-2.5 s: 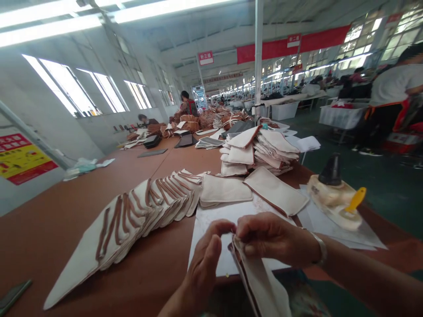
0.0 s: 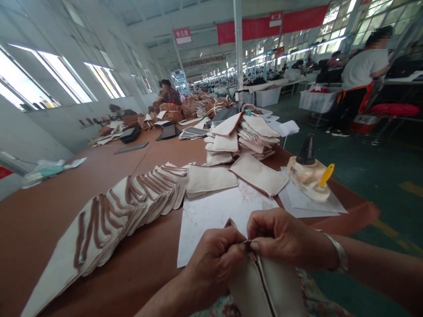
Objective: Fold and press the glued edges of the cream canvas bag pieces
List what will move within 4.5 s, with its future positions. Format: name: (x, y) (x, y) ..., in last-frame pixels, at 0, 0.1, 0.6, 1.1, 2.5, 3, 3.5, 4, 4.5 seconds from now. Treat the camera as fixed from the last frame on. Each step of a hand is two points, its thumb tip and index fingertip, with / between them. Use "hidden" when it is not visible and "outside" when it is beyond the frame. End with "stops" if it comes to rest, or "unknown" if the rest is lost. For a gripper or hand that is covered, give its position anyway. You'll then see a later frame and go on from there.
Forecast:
cream canvas pouch with brown lining: (262, 278) (261, 280) (262, 285) (262, 295) (268, 289) (272, 292) (270, 294) (270, 298) (271, 298)
left hand: (243, 246)/(249, 262) (240, 247)/(246, 265) (238, 248)/(244, 258) (254, 251)/(251, 271) (239, 257)/(246, 260) (238, 261)/(245, 264) (239, 262)/(242, 266) (249, 263)/(248, 270) (253, 266)/(252, 273)
right hand: (252, 250)/(255, 249) (252, 249)/(253, 250) (253, 248)/(249, 251) (263, 260)/(261, 270) (258, 256)/(250, 264) (261, 261)/(258, 268) (267, 256)/(258, 264) (268, 260)/(258, 269) (265, 263)/(260, 270)

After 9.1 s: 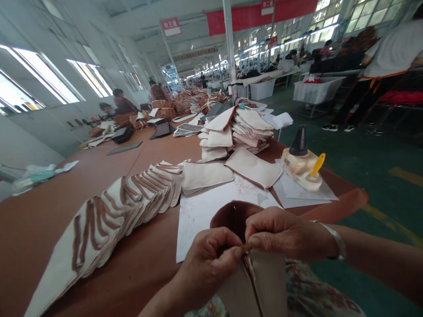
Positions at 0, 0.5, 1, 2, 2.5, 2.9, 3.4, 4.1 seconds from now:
cream canvas pouch with brown lining: (251, 274) (253, 277) (250, 275) (248, 275) (245, 277) (247, 281) (244, 284) (234, 276)
left hand: (242, 252)/(239, 263) (243, 258)/(239, 261) (237, 250)/(238, 254) (246, 254)/(242, 260) (244, 255)/(243, 256) (249, 262)/(246, 261) (244, 264)/(243, 270) (221, 245)/(217, 254)
right hand: (249, 244)/(257, 254) (249, 248)/(259, 254) (247, 249)/(253, 254) (249, 233)/(253, 245) (261, 252)/(253, 255) (258, 252)/(255, 262) (275, 270)/(261, 270) (242, 241)/(229, 218)

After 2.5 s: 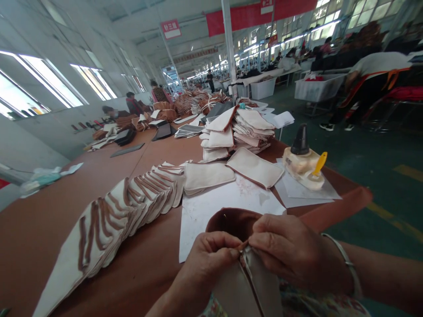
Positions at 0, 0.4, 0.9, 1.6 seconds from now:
cream canvas pouch with brown lining: (246, 276) (248, 279) (245, 282) (235, 274)
left hand: (245, 254)/(244, 254) (250, 260)/(247, 260) (245, 263)/(244, 269) (222, 243)/(218, 252)
right hand: (262, 250)/(254, 253) (258, 251)/(256, 260) (275, 268)/(261, 269) (242, 240)/(229, 217)

